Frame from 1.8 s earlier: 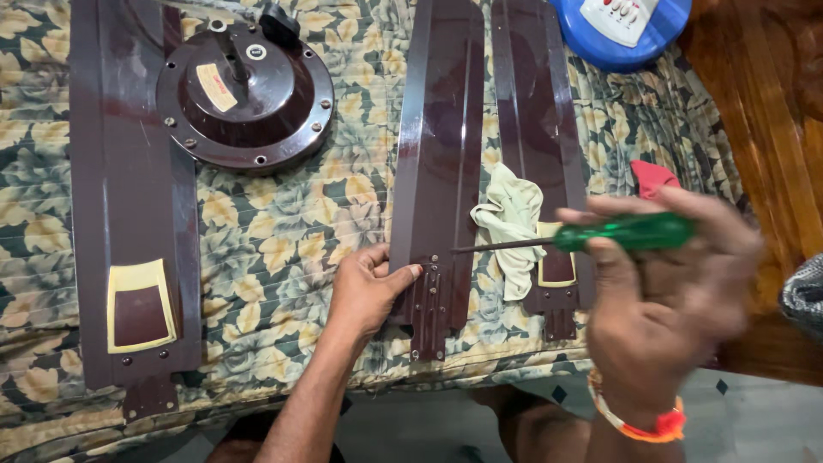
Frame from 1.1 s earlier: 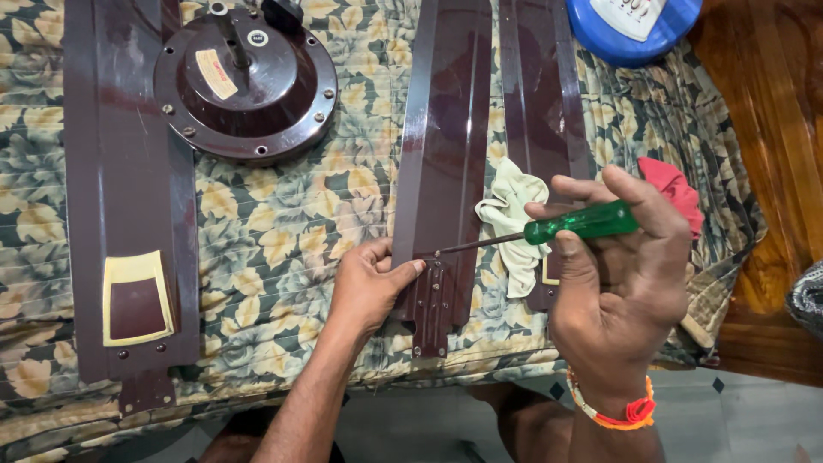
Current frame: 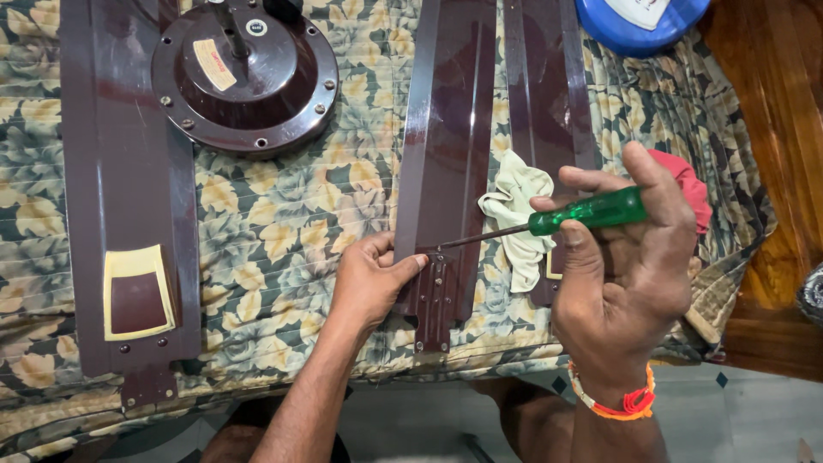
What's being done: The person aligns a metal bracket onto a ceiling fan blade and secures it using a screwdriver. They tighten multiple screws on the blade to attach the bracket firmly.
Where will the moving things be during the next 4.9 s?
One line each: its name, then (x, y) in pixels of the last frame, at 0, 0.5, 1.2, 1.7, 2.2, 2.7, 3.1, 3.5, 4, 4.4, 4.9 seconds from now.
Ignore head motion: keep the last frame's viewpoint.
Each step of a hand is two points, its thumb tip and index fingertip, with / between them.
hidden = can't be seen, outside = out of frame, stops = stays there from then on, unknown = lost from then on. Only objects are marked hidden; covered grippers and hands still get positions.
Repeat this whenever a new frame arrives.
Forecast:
green-handled screwdriver: (545, 224) (547, 221) (547, 221) (547, 221) (545, 220) (536, 227) (532, 221) (533, 225) (532, 221) (545, 245) (532, 206)
maroon ceiling fan blade with bracket: (447, 150) (448, 151) (448, 151) (448, 152) (448, 151) (448, 152) (448, 151) (447, 153) (442, 149) (449, 171) (438, 144)
left hand: (421, 259)/(420, 238) (421, 259)/(419, 240) (421, 259)/(419, 239) (421, 260)/(419, 239) (420, 258)/(419, 239) (421, 260)/(421, 243) (421, 259)/(420, 241) (420, 260)/(419, 241) (417, 258)/(419, 239) (420, 272)/(422, 253) (405, 247)/(408, 231)
right hand: (569, 214)/(636, 155) (574, 209)/(642, 160) (576, 203)/(641, 158) (576, 207)/(643, 162) (570, 204)/(634, 158) (556, 211)/(635, 184) (557, 214)/(623, 198) (554, 216)/(633, 197) (547, 216)/(630, 198) (553, 243)/(635, 224) (552, 221)/(617, 194)

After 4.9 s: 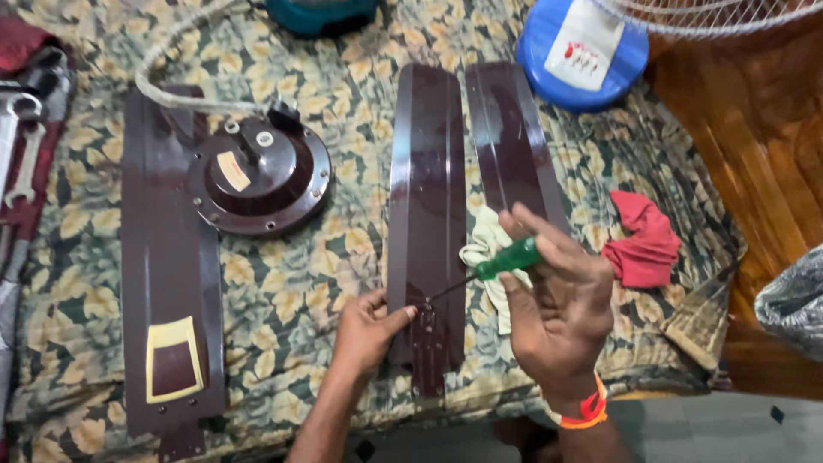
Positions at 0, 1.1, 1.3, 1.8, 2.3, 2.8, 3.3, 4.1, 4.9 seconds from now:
green-handled screwdriver: (486, 270) (476, 276) (470, 273) (476, 273) (481, 273) (480, 295) (477, 301) stops
right hand: (507, 280)/(546, 254) (478, 276)/(540, 259) (486, 276)/(531, 258) (484, 267)/(540, 254) (494, 262)/(551, 256) (487, 287)/(536, 256) (480, 294)/(529, 260) (481, 297)/(532, 266) (482, 295)/(535, 270)

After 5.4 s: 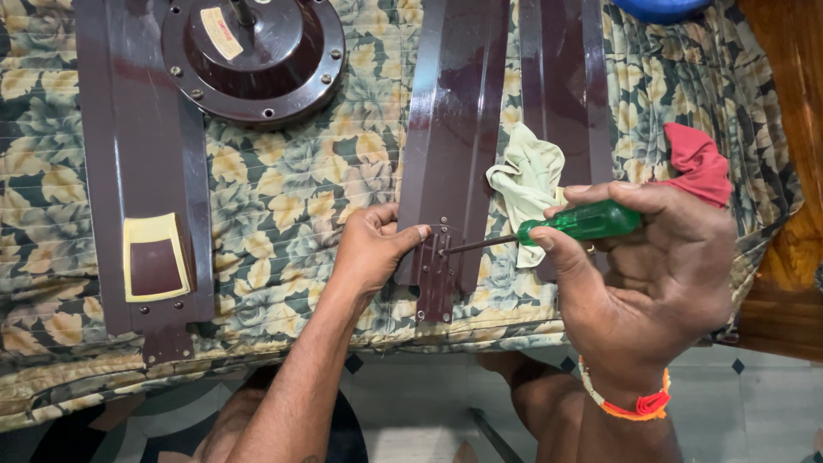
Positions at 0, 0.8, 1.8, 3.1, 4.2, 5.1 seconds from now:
green-handled screwdriver: (538, 231) (532, 245) (534, 235) (529, 217) (539, 222) (538, 201)
right hand: (547, 223)/(636, 198) (566, 227)/(662, 211) (595, 222)/(653, 217) (571, 221)/(609, 187) (575, 215)/(633, 189) (571, 194)/(639, 187)

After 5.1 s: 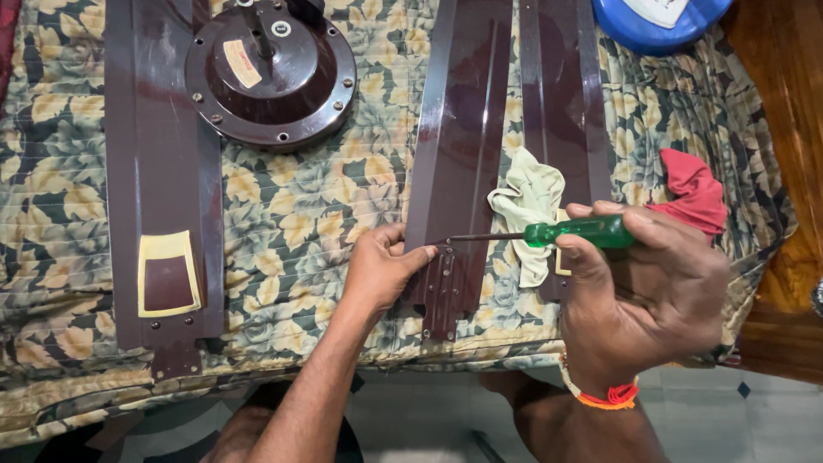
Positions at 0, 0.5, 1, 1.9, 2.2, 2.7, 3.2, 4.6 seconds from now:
right hand: (573, 229)/(638, 225) (576, 229)/(642, 224) (587, 214)/(634, 205) (546, 225)/(611, 196) (549, 217)/(613, 194) (549, 213)/(615, 191) (551, 214)/(618, 192) (553, 214)/(619, 197)

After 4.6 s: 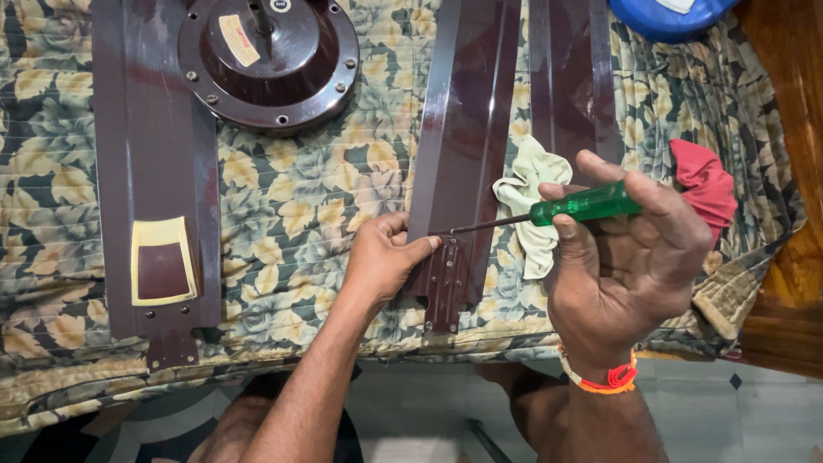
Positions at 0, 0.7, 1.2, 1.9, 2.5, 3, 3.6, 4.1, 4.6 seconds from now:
green-handled screwdriver: (547, 212) (552, 213) (543, 213) (565, 216) (551, 212) (550, 226) (550, 230) (663, 221) (523, 262)
maroon ceiling fan blade with bracket: (468, 132) (466, 133) (465, 133) (466, 136) (467, 134) (466, 136) (464, 134) (458, 153) (460, 151)
left hand: (434, 240)/(433, 221) (433, 242)/(432, 222) (432, 242)/(434, 224) (432, 243)/(433, 226) (431, 243)/(433, 222) (432, 243)/(433, 224) (431, 242)/(430, 224) (411, 234)/(425, 231) (405, 215)/(436, 234)
right hand: (564, 204)/(637, 188) (595, 204)/(650, 196) (569, 208)/(636, 187) (588, 206)/(664, 197) (578, 211)/(648, 196) (593, 228)/(653, 227) (574, 228)/(664, 228) (758, 212)/(770, 199) (513, 248)/(500, 241)

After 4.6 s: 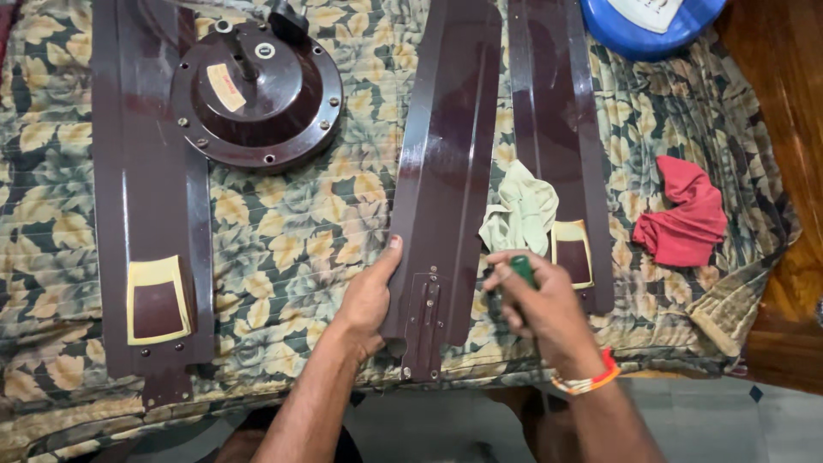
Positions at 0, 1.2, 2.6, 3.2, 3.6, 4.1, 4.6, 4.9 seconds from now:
green-handled screwdriver: (513, 283) (532, 295) (512, 296) stops
maroon ceiling fan blade with bracket: (446, 177) (473, 179) (439, 173) (449, 176) stops
left hand: (395, 242)/(428, 258) (434, 282)/(444, 248) (423, 285)/(426, 251) (434, 334)/(431, 236) (422, 323)/(425, 245) (435, 328)/(430, 243) (435, 325)/(423, 246) (432, 306)/(429, 243)
right hand: (502, 270)/(490, 263) (503, 292)/(490, 283) (474, 287)/(474, 268) (487, 273)/(482, 255) (487, 271)/(482, 252) (489, 268)/(480, 254) (487, 270)/(480, 253) (485, 271)/(489, 248)

